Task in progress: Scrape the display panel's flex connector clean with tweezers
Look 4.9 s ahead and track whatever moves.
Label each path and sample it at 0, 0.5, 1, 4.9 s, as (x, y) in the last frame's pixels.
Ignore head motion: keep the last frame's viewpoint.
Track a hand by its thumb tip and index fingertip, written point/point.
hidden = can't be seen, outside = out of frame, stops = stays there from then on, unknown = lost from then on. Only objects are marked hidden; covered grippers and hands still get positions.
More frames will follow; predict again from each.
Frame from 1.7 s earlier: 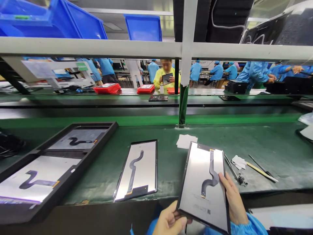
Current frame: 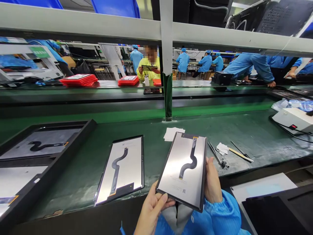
display panel with flex cable: (184, 170) (183, 169) (187, 180) (178, 180)
left hand: (167, 190)/(165, 179) (165, 193)/(161, 177) (159, 186)/(161, 169) (164, 185)/(165, 174)
right hand: (209, 154)/(195, 156) (214, 158)/(196, 154) (200, 164)/(194, 162) (212, 180)/(208, 184)

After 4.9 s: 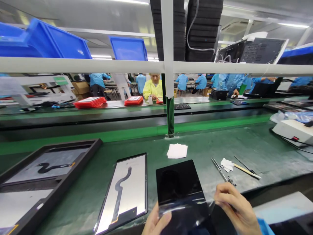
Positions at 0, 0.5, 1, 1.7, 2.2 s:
display panel with flex cable: (183, 202) (188, 203) (188, 196) (191, 201) (191, 202)
clear protective film: (188, 214) (179, 203) (172, 201) (173, 208) (172, 210)
left hand: (169, 209)/(170, 196) (178, 197)/(176, 184) (178, 193)/(173, 178) (179, 194)/(174, 178) (180, 195)/(174, 178)
right hand: (218, 199)/(214, 204) (164, 168)/(169, 174) (154, 153)/(155, 159) (152, 154)/(154, 162) (153, 152)/(155, 159)

